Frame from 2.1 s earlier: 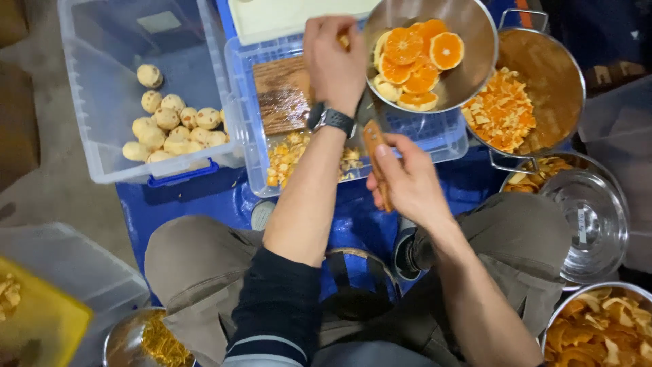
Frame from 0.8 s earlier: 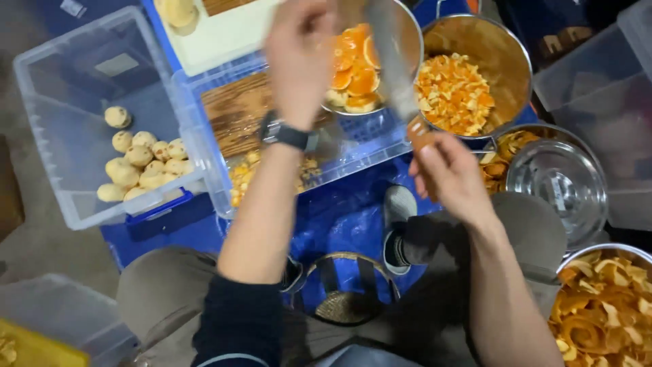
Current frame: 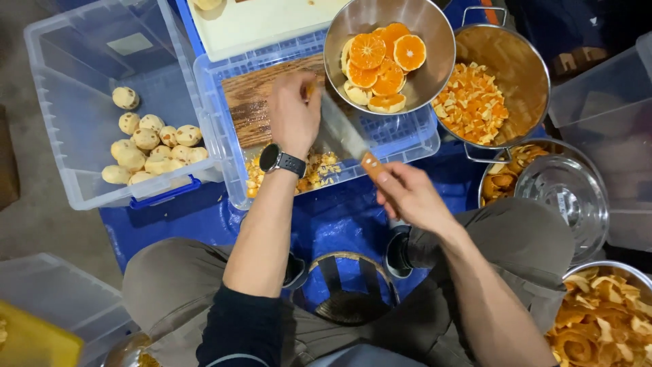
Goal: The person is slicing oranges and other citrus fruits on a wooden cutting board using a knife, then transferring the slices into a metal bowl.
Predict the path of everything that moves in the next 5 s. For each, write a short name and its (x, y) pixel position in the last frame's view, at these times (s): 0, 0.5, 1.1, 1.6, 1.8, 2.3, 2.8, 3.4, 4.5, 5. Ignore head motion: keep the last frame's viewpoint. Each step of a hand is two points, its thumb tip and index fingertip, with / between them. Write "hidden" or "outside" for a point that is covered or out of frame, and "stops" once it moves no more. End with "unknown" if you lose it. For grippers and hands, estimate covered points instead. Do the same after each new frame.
knife with wooden handle: (357, 147) (567, 117) (487, 109) (480, 109) (475, 106) (409, 102) (321, 140) (303, 142) (295, 151) (284, 142)
peeled orange slice: (388, 80) (388, 80) (388, 80) (389, 87) (389, 86) (305, 102) (277, 112) stops
left hand: (317, 92)/(315, 79) (515, 61)/(529, 37) (383, 98)/(387, 65) (385, 99)/(392, 88) (388, 97)/(397, 87) (301, 97)/(304, 84) (258, 129)/(253, 109) (275, 124)/(271, 110) (273, 130)/(267, 117) (272, 127)/(264, 119)
right hand: (382, 174)/(374, 178) (575, 152)/(560, 165) (511, 155)/(499, 150) (504, 155)/(491, 152) (497, 152)/(485, 148) (441, 150)/(425, 144) (345, 176)/(349, 166) (325, 171)/(329, 167) (322, 184)/(327, 176) (304, 166)/(311, 162)

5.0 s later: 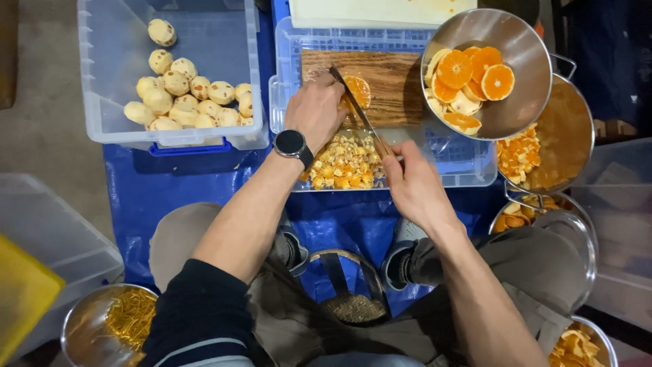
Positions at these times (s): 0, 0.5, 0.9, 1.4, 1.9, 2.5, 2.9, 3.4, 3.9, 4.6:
knife with wooden handle: (370, 128) (401, 172) (404, 183) (394, 142) (380, 137) (379, 143) (396, 153) (371, 131) (380, 157) (440, 131)
peeled orange slice: (352, 95) (353, 101) (357, 100) (360, 96) (364, 99) (360, 88) (363, 92) (366, 87) (368, 87) (386, 88)
left hand: (345, 108)/(339, 97) (332, 112)/(344, 78) (343, 100)/(363, 86) (357, 113)/(342, 88) (352, 115)/(351, 86) (352, 110)/(348, 85) (352, 115)/(348, 86) (351, 112)/(346, 86) (350, 111)/(343, 89) (382, 111)/(375, 68)
right hand: (388, 160)/(387, 157) (426, 217)/(421, 212) (425, 225)/(419, 218) (408, 180)/(402, 176) (391, 176)/(392, 171) (392, 186)/(390, 178) (405, 196)/(403, 190) (381, 166)/(381, 159) (395, 199)/(392, 193) (454, 184)/(450, 172)

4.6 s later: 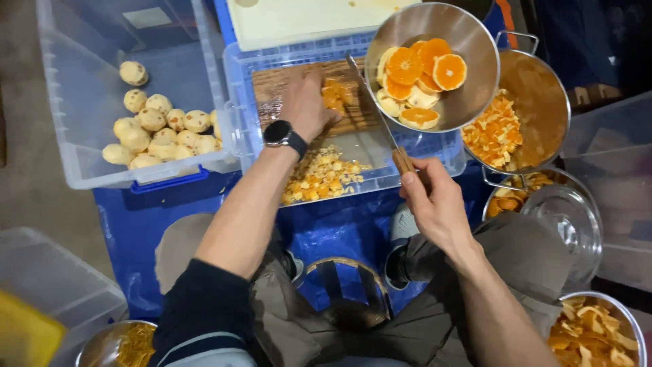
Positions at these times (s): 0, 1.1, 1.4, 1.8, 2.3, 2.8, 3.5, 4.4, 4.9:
knife with wooden handle: (386, 128) (479, 112) (483, 102) (378, 129) (359, 142) (332, 146) (320, 135) (316, 139) (329, 161)
large peeled orange slice: (403, 65) (417, 69) (368, 77) (293, 90) (303, 106) (299, 107) (302, 108) (305, 109) (308, 108)
left hand: (337, 117)/(323, 78) (412, 73)/(413, 62) (405, 79)/(415, 55) (291, 87)/(287, 68) (301, 104)/(295, 86) (298, 128)/(291, 102) (304, 126)/(295, 106) (300, 126)/(293, 114) (303, 127)/(296, 115)
right hand: (407, 177)/(403, 166) (481, 163)/(482, 153) (484, 154)/(484, 145) (401, 174)/(395, 165) (382, 170)/(377, 167) (355, 182)/(354, 176) (339, 168)/(342, 164) (332, 170)/(337, 165) (349, 195)/(350, 191)

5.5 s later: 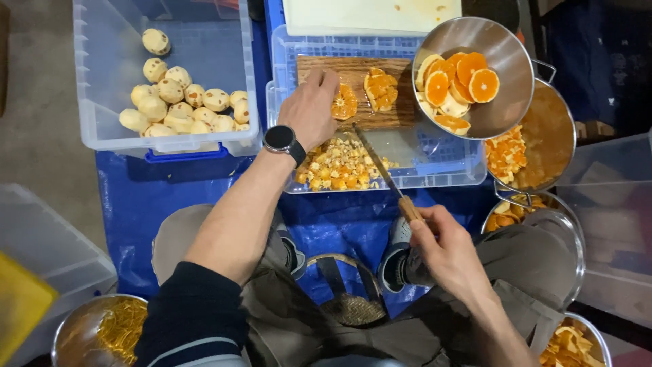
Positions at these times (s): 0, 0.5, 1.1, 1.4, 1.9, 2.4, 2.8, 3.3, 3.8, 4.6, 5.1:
knife with wooden handle: (388, 180) (384, 146) (369, 137) (362, 129) (367, 152) (373, 153) (377, 145) (352, 127) (371, 160) (387, 163) (417, 162)
large peeled orange slice: (342, 102) (340, 95) (340, 99) (344, 96) (344, 95) (346, 93) (344, 97) (345, 91) (347, 90) (338, 84) (351, 84)
left hand: (328, 118)/(331, 93) (335, 113)/(330, 83) (338, 115)/(336, 87) (340, 109)/(339, 94) (339, 107)/(333, 98) (342, 107)/(338, 96) (334, 117)/(329, 91) (338, 105)/(330, 96) (332, 107)/(327, 98) (324, 100)/(320, 75) (340, 102)/(339, 71)
right hand: (414, 225)/(410, 218) (401, 184)/(398, 180) (384, 178)/(382, 171) (372, 163)/(373, 159) (380, 190)/(379, 186) (385, 192)/(385, 187) (388, 188)/(388, 181) (363, 159)/(366, 153) (388, 200)/(387, 193) (404, 195)/(406, 188) (432, 208)/(439, 190)

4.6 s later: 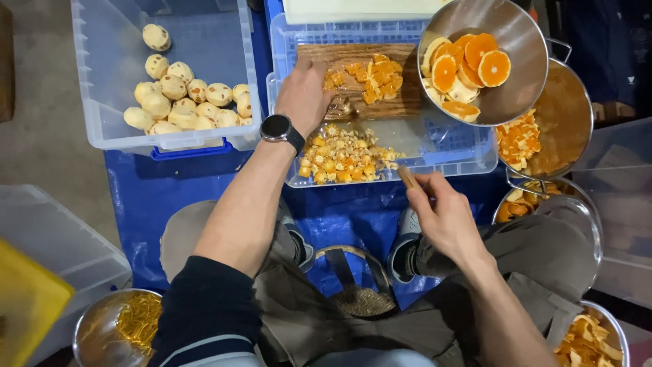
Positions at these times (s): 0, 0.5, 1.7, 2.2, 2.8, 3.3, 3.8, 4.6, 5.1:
knife with wooden handle: (392, 158) (424, 157) (398, 134) (401, 126) (623, 138) (620, 137) (514, 99) (419, 130) (423, 143)
peeled orange slice: (383, 79) (375, 78) (387, 70) (380, 59) (628, 63) hidden hidden hidden hidden
large peeled orange slice: (341, 77) (354, 77) (380, 71) (373, 61) (630, 63) hidden hidden hidden hidden
left hand: (327, 95)/(322, 69) (343, 97)/(342, 64) (383, 67)/(388, 57) (382, 53)/(386, 40) (651, 49)/(631, 50) (644, 68)/(632, 65) (357, 106)/(355, 96) (347, 136)/(346, 139) (364, 114)/(346, 88)
right hand: (410, 191)/(412, 184) (438, 204)/(446, 185) (411, 169)/(399, 164) (416, 163)/(401, 157) (616, 180)/(600, 166) (611, 182)/(599, 172) (529, 161)/(524, 137) (449, 163)/(442, 149) (452, 177)/(439, 173)

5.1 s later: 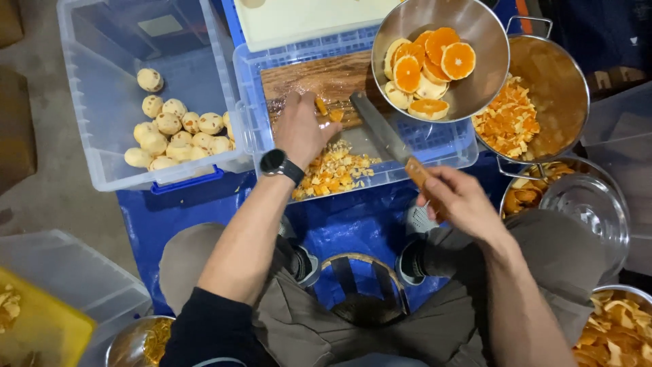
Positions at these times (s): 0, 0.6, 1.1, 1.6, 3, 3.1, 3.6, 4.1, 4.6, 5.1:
knife with wooden handle: (397, 149) (370, 152) (576, 135) (592, 140) (352, 150) (351, 150) (341, 141) (347, 152) (328, 139) (385, 179)
orange slice with white rim: (458, 60) (458, 60) (458, 60) hidden (320, 110) (320, 109) (320, 109) (327, 108) (322, 108) (320, 110)
few small orange chunks: (328, 110) (336, 104) (564, 59) hidden hidden hidden hidden hidden hidden hidden
left hand: (337, 128)/(316, 105) (342, 115)/(337, 98) (561, 66)/(564, 52) (518, 51)/(527, 37) (316, 109)/(303, 102) (316, 109)/(302, 104) (317, 110)/(302, 106) (315, 110)/(309, 104) (301, 111)/(301, 108) (295, 98)/(302, 83)
right hand: (430, 180)/(418, 176) (405, 188)/(392, 182) (590, 193)/(577, 181) (590, 196)/(586, 182) (374, 183)/(376, 174) (373, 181)/(375, 174) (358, 170)/(364, 167) (369, 190)/(372, 182) (347, 170)/(355, 170) (409, 219)/(410, 216)

